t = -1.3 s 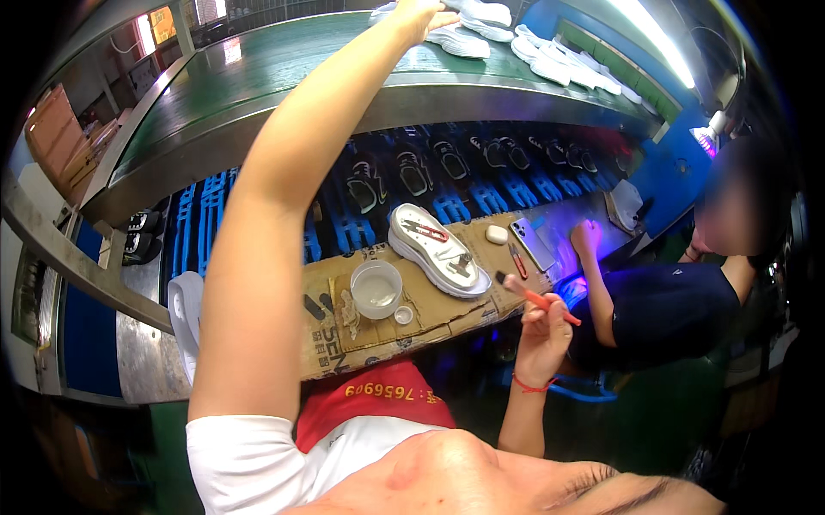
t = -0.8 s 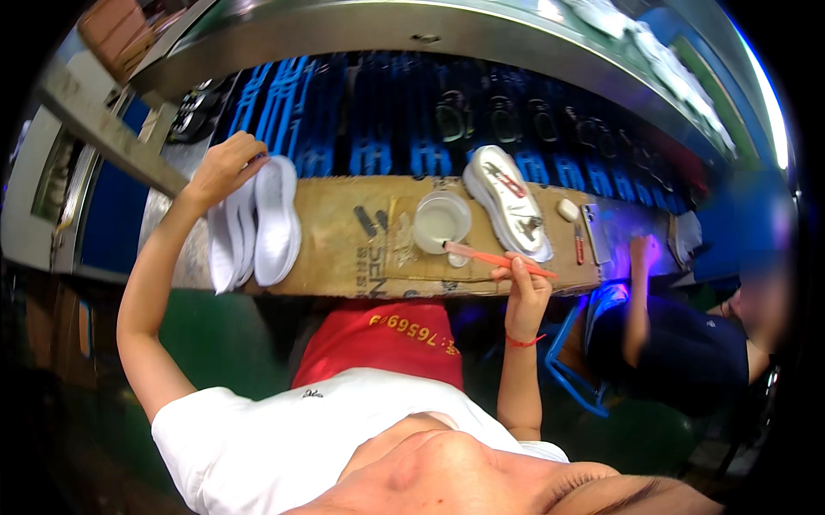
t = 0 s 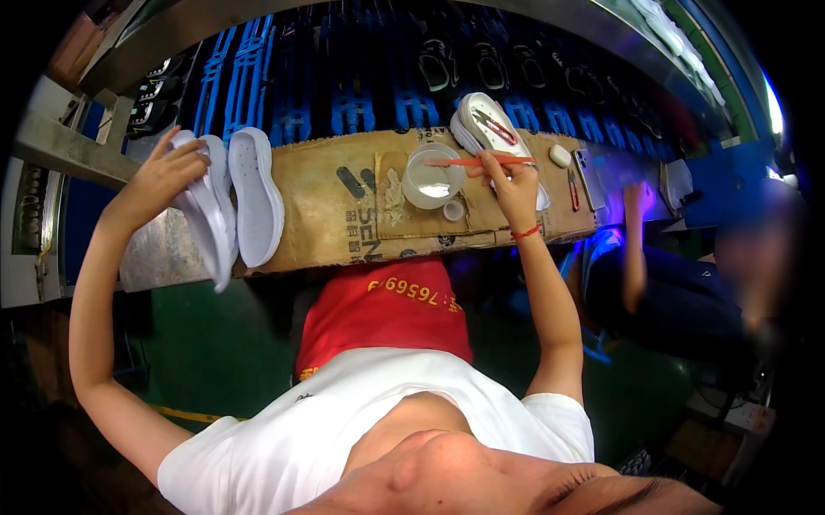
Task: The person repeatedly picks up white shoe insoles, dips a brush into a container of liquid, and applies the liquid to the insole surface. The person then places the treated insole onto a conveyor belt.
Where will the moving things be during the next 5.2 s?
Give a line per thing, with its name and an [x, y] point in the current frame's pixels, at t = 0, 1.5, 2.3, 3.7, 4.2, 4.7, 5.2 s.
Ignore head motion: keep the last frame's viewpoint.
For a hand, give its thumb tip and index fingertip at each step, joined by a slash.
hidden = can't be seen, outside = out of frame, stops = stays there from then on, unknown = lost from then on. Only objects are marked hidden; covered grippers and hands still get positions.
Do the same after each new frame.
orange-handled brush: [481, 161] [473, 127] [442, 192] [606, 225] [516, 225] [483, 170] [476, 158]
white shoe sole: [200, 212] [368, 211] [320, 218] [524, 7] hidden hidden hidden
white shoe sole: [256, 197] [256, 197] [256, 197] [256, 197] [256, 197] [259, 203] [311, 156]
left hand: [188, 179]/[198, 174] [327, 224]/[381, 222] [359, 227]/[336, 167] [515, 41]/[538, 13] [325, 93]/[363, 77] [258, 168]/[274, 168] [285, 192]/[298, 161]
right hand: [485, 155]/[478, 156] [478, 128]/[471, 123] [454, 188]/[441, 185] [618, 247]/[604, 224] [538, 227]/[522, 218] [497, 166]/[485, 165] [479, 153]/[473, 156]

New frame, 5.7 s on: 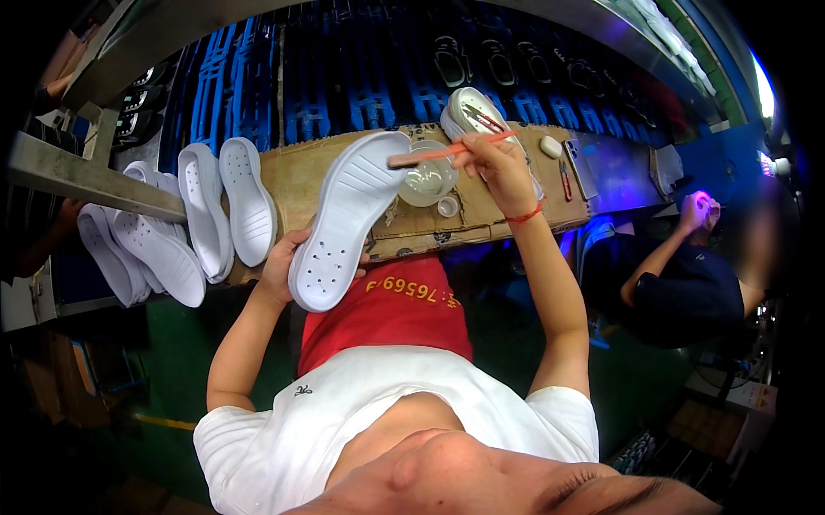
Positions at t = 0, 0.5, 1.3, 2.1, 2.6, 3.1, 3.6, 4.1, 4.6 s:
orange-handled brush: [451, 149] [438, 116] [444, 173] [442, 162] [601, 187] [504, 208] [473, 159] [468, 163] [433, 122]
white shoe sole: [348, 219] [362, 223] [292, 199] [307, 205] outside hidden hidden hidden hidden
white shoe sole: [204, 211] [204, 211] [204, 211] [204, 211] [204, 211] [204, 211] [208, 220] [279, 176] [345, 227]
left hand: [308, 227]/[351, 223] [320, 225]/[368, 225] [340, 225]/[317, 172] [349, 225]/[321, 171] outside [240, 87]/[265, 68] [203, 186]/[211, 181] [264, 215]/[267, 184] [306, 240]/[355, 238]
right hand: [471, 138]/[455, 141] [436, 123]/[428, 119] [450, 172]/[441, 170] [446, 158]/[436, 158] [619, 205]/[603, 184] [525, 207]/[510, 200] [484, 153]/[474, 154] [476, 153]/[468, 158] [436, 124]/[421, 123]

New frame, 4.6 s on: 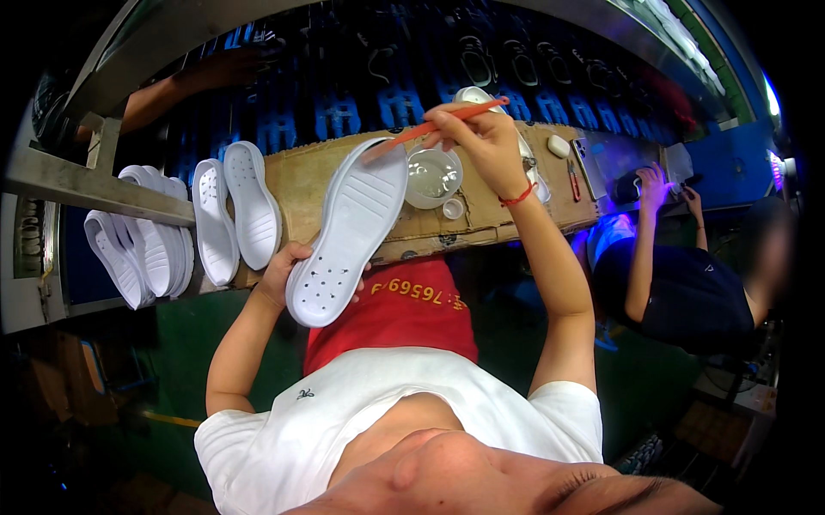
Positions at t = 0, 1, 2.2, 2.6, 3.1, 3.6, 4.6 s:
orange-handled brush: [434, 125] [441, 169] [599, 180] [540, 206] [498, 179] [471, 153] [419, 118]
white shoe sole: [348, 232] [288, 210] [429, 26] hidden hidden hidden hidden
white shoe sole: [253, 205] [253, 205] [253, 205] [253, 205] [257, 216] [291, 167] [354, 231]
left hand: [309, 244]/[359, 242] [332, 235]/[308, 176] [429, 66]/[458, 13] [419, 4]/outside [255, 174]/[267, 171] [264, 202]/[262, 171] [309, 235]/[366, 236]
right hand: [437, 126]/[422, 126] [444, 173]/[437, 169] [610, 193]/[596, 171] [567, 209]/[551, 198] [509, 174]/[498, 173] [474, 146]/[468, 152] [418, 130]/[410, 125]

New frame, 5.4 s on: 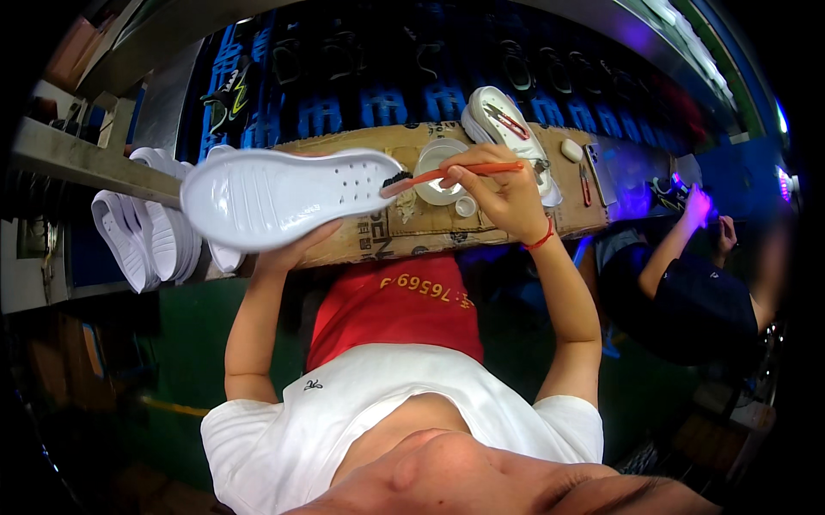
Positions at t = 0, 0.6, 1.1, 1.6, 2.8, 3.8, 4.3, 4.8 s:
orange-handled brush: [449, 173] [352, 135] [448, 170] [548, 202] [465, 217] [454, 221] [448, 225] [433, 223]
white shoe sole: [291, 197] [291, 204] [339, 160] outside outside stops
stack of white shoe soles: [169, 225] [169, 225] [169, 225] [169, 225] [169, 225] [169, 225] [169, 220] [184, 285]
left hand: [344, 219]/[316, 159] [337, 221]/[305, 165] [384, 209]/[374, 125] unknown
right hand: [455, 173]/[447, 168] [353, 140]/[339, 137] [475, 165]/[453, 161] [574, 211]/[559, 199] [482, 211]/[468, 205] [470, 216]/[457, 212] [461, 217]/[448, 215] [447, 216]/[435, 214]

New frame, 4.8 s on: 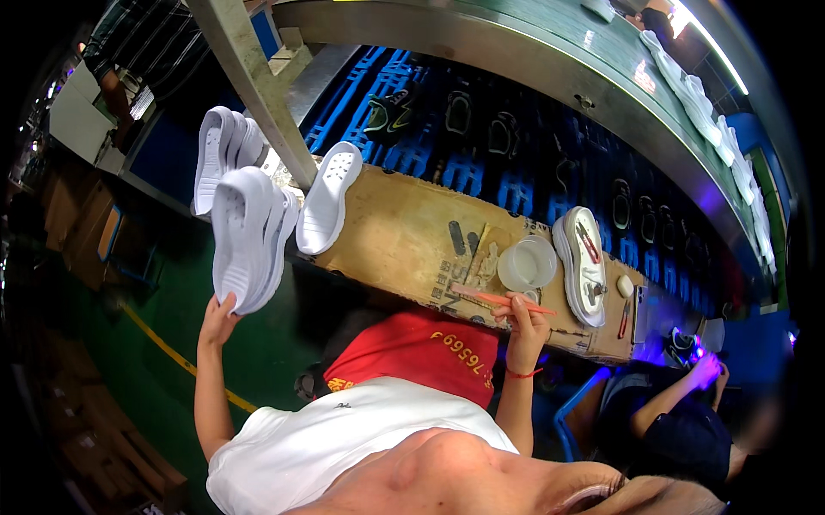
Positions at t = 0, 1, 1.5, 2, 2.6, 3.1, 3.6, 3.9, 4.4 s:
orange-handled brush: [503, 300] [521, 308] [519, 305] [521, 308] [522, 309] [523, 311] [521, 311] [523, 311] [554, 296]
stack of white shoe soles: [251, 238] [436, 215] [447, 218] [451, 230] [438, 213] [445, 212] [445, 214] [448, 212] [460, 209]
left hand: [230, 294]/[236, 282] [393, 259]/[384, 244] [401, 240]/[395, 205] [425, 231]/[417, 209] [411, 219]/[395, 207] [409, 221]/[401, 209] [397, 222]/[400, 210] [404, 227]/[404, 207] [337, 195]/[342, 196]
right hand: [517, 299]/[507, 294] [534, 306]/[522, 302] [533, 305]/[523, 299] [534, 307]/[523, 302] [537, 307]/[525, 303] [536, 311]/[524, 305] [534, 310]/[522, 305] [536, 309]/[525, 305] [568, 295]/[556, 291]

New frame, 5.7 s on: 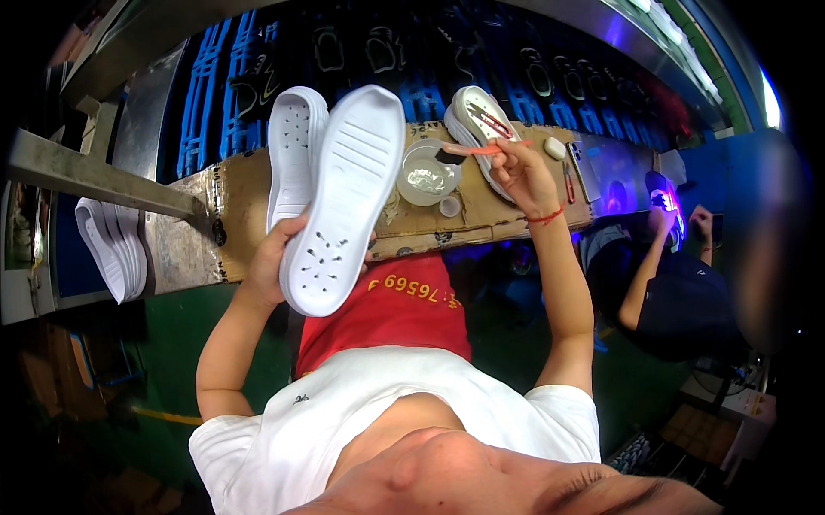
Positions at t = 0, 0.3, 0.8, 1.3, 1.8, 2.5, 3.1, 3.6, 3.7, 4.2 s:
orange-handled brush: [485, 151] [462, 119] [454, 95] [480, 124] [478, 139] [476, 105] [461, 185] [459, 171] [474, 172] [386, 171]
white shoe sole: [344, 200] [358, 225] [358, 227] [364, 226] [369, 228] [375, 225] [365, 194] [337, 198] [323, 200] [338, 217]
left hand: [305, 213]/[356, 208] [317, 231]/[365, 231] [321, 229]/[373, 231] [330, 229]/[378, 225] [333, 234]/[376, 231] [342, 227]/[390, 228] [331, 205]/[368, 194] [353, 236]/[353, 185] [352, 241]/[343, 185] [384, 230]/[358, 166]
right hand: [506, 140]/[488, 144] [469, 111]/[454, 113] [454, 108]/[443, 102] [483, 133]/[474, 123] [479, 141]/[470, 135] [482, 111]/[474, 107] [471, 183]/[461, 175] [466, 175]/[457, 170] [480, 173]/[473, 168] [395, 183]/[383, 168]

